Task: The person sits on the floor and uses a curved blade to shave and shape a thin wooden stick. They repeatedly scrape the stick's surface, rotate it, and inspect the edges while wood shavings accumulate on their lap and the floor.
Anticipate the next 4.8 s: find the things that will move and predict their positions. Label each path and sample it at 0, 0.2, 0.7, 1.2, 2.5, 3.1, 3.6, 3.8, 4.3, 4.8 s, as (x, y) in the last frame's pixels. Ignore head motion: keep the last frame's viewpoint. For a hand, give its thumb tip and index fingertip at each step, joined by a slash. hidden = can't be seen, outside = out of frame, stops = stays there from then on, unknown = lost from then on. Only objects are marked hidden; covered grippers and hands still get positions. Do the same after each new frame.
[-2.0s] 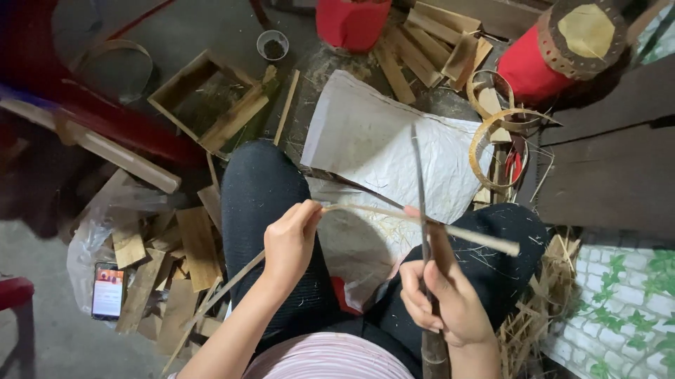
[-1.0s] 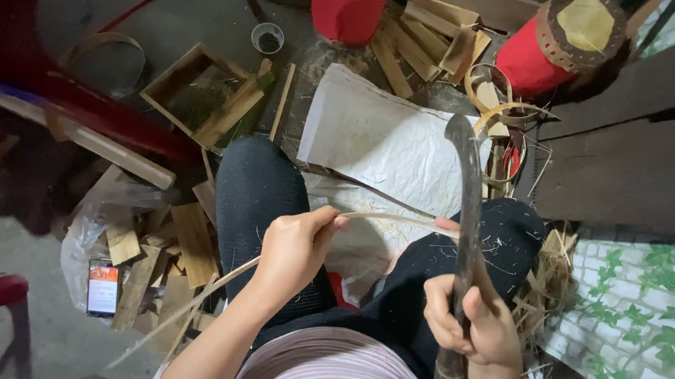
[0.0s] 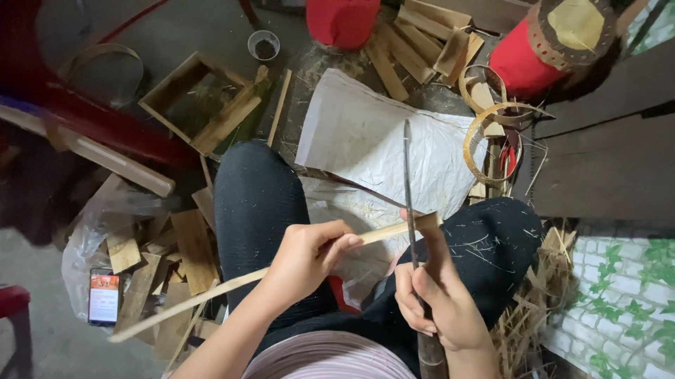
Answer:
thin bamboo strip: (285, 267) (270, 273) (312, 252) (285, 268) (254, 283) (270, 266) (364, 248) (360, 253) (421, 236) (379, 243)
curved billhook knife: (416, 263) (402, 266) (429, 260) (356, 295) (394, 278) (561, 268) (470, 263) (484, 258) (500, 256) (355, 294)
left hand: (358, 239)/(350, 254) (359, 236)/(345, 251) (345, 257)/(335, 260) (315, 269)/(335, 274) (313, 270)/(325, 265) (300, 253)/(315, 254) (334, 292)/(326, 266) (328, 274)/(326, 280) (333, 290)/(324, 269) (321, 263)/(339, 261)
right hand: (418, 270)/(406, 213) (398, 280)/(394, 227) (427, 265)/(422, 211) (345, 303)/(373, 231) (378, 294)/(402, 239) (562, 283)/(551, 211) (479, 276)/(457, 214) (494, 267)/(461, 215) (514, 271)/(491, 203) (346, 304)/(373, 235)

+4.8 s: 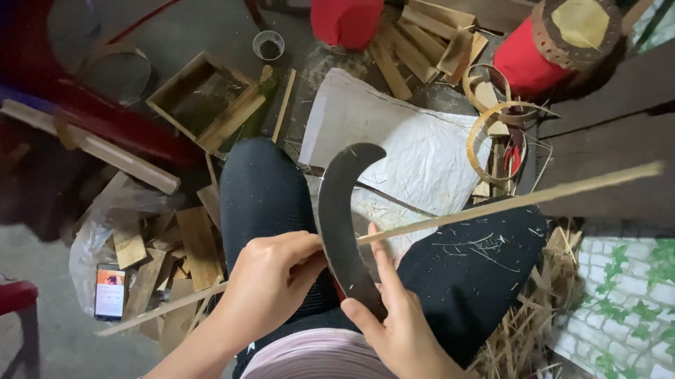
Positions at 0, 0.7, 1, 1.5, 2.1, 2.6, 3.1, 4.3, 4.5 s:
thin bamboo strip: (380, 236) (339, 256) (315, 257) (346, 241) (385, 240) (378, 251) (379, 252) (395, 233) (400, 242)
curved billhook knife: (356, 286) (388, 276) (444, 247) (371, 283) (352, 298) (353, 296) (361, 305) (339, 292) (345, 293)
left hand: (323, 255)/(341, 253) (308, 276)/(313, 273) (291, 274)/(298, 272) (302, 256)/(305, 251) (306, 263)/(338, 264) (318, 274)/(323, 268) (311, 275)/(326, 270) (309, 267)/(317, 279) (314, 270)/(315, 280)
right hand: (347, 296)/(374, 229) (375, 296)/(403, 240) (431, 256)/(463, 203) (369, 305)/(388, 231) (340, 314)/(365, 248) (345, 321)/(368, 250) (350, 329)/(372, 256) (328, 306)/(355, 231) (335, 310)/(365, 236)

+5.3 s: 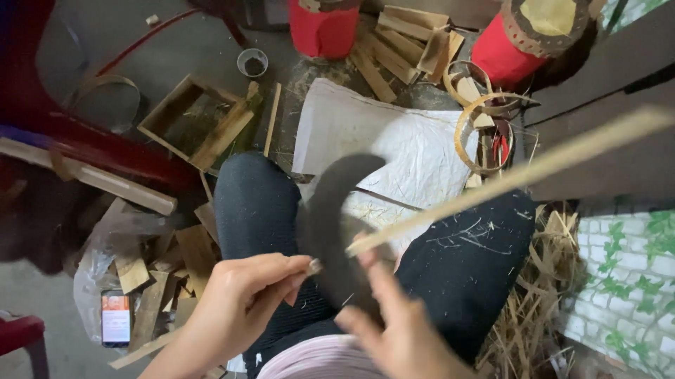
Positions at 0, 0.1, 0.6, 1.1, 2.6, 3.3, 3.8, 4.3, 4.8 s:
thin bamboo strip: (392, 232) (359, 238) (394, 228) (383, 228) (319, 259) (309, 252) (336, 225) (359, 228) (304, 231)
curved billhook knife: (348, 293) (393, 263) (420, 258) (375, 271) (460, 229) (419, 246) (422, 276) (362, 285) (582, 252)
left hand: (294, 275)/(314, 267) (288, 273)/(308, 268) (305, 274)/(305, 281) (340, 249)/(345, 249) (299, 273)/(312, 269) (293, 265)/(303, 261) (308, 238)/(319, 223) (319, 240)/(331, 238) (291, 241)/(298, 230)
right hand: (344, 313)/(363, 239) (379, 280)/(409, 222) (413, 270)/(415, 208) (364, 290)/(393, 237) (472, 226)/(470, 191) (402, 251)/(422, 214) (415, 298)/(429, 238) (356, 303)/(373, 237) (589, 218)/(600, 187)

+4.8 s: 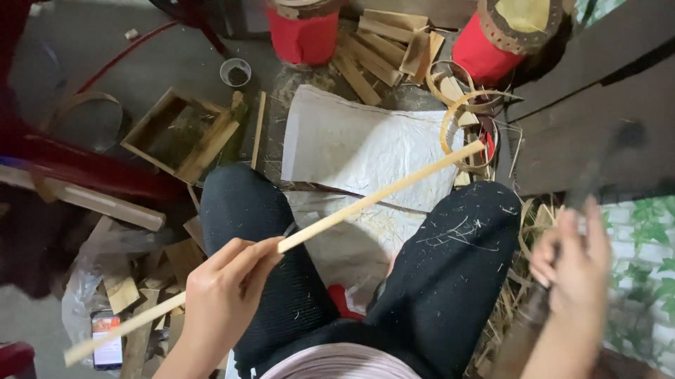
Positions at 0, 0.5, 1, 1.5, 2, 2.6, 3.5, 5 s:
thin bamboo strip: (287, 243) (325, 247) (239, 215) (235, 192) (256, 173) (136, 216) (208, 210) (352, 304)
curved billhook knife: (564, 247) (343, 298) (560, 283) hidden hidden hidden hidden hidden
left hand: (274, 254)/(281, 242) (293, 263)/(306, 262) (231, 227)/(254, 221) (229, 213)/(248, 197) (253, 185)/(274, 176) (138, 230)/(162, 206) (193, 232)/(222, 223) (164, 269)/(168, 253)
right hand: (569, 213)/(578, 182) (328, 313)/(348, 246) (583, 215)/(604, 225) (491, 212)/(505, 210) (414, 307)/(399, 288) (440, 201)/(440, 168) (330, 109)/(340, 86) (562, 321)/(554, 291)

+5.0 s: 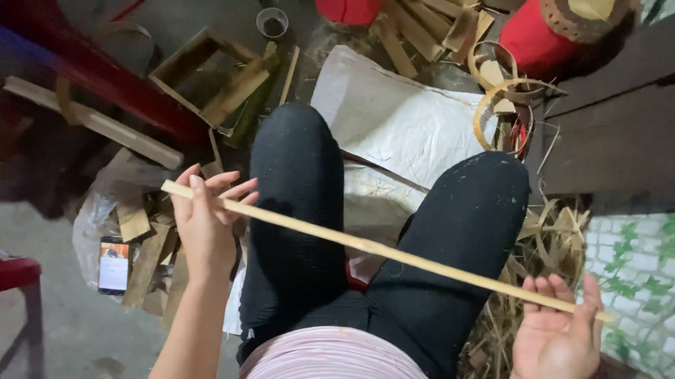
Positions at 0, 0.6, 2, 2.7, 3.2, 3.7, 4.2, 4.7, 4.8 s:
thin bamboo strip: (380, 249) (366, 356) (366, 256) (290, 189) (259, 171) (299, 169) (313, 181) (345, 237) (342, 245)
curved billhook knife: hidden (524, 306) (524, 306) (524, 306) (466, 263) (405, 281) (496, 266) (479, 259) (433, 257)
left hand: (195, 177)/(199, 166) (259, 227)/(262, 210) (199, 165)/(187, 153) (286, 118)/(269, 93) (277, 31)/(308, 31) (305, 94)/(331, 87) (340, 165)/(345, 173) (368, 224)/(364, 236) (369, 231)/(363, 245)
right hand: (594, 305)/(590, 275) (534, 291)/(524, 255) (578, 291)/(576, 274) (488, 242)/(498, 233) (459, 231)/(481, 225) (454, 227)/(474, 232) (522, 262)/(510, 269) (521, 261)/(467, 294) (457, 242)/(405, 215)

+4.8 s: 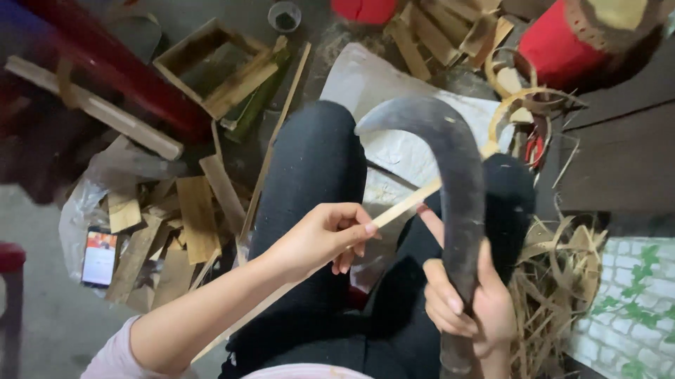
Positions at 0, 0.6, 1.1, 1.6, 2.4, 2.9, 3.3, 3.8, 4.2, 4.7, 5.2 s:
thin bamboo strip: (348, 240) (361, 234) (360, 243) (378, 237) (372, 221) (394, 233) (351, 236) (384, 221) (377, 239) (349, 264) (358, 261)
curved billhook knife: (462, 253) (434, 216) (451, 217) (431, 236) (375, 263) (357, 278) (452, 255) (389, 254) (377, 275) (421, 271) (392, 276)
left hand: (378, 226)/(371, 241) (330, 255)/(341, 268) (344, 251)/(353, 248) (357, 259)/(352, 258) (348, 233)/(343, 253) (328, 253)/(339, 269) (319, 247)/(313, 271) (368, 237)/(376, 237) (353, 247)/(355, 262) (345, 270)/(358, 261) (348, 272)/(361, 257)
right hand: (483, 242)/(421, 210) (470, 211)/(434, 180) (491, 237)/(432, 198) (459, 247)/(419, 207) (374, 276)/(354, 269) (347, 303)/(363, 290) (455, 278)/(442, 222) (386, 277)/(393, 216) (366, 300)/(396, 244) (403, 287)/(442, 239) (377, 304)/(414, 248)

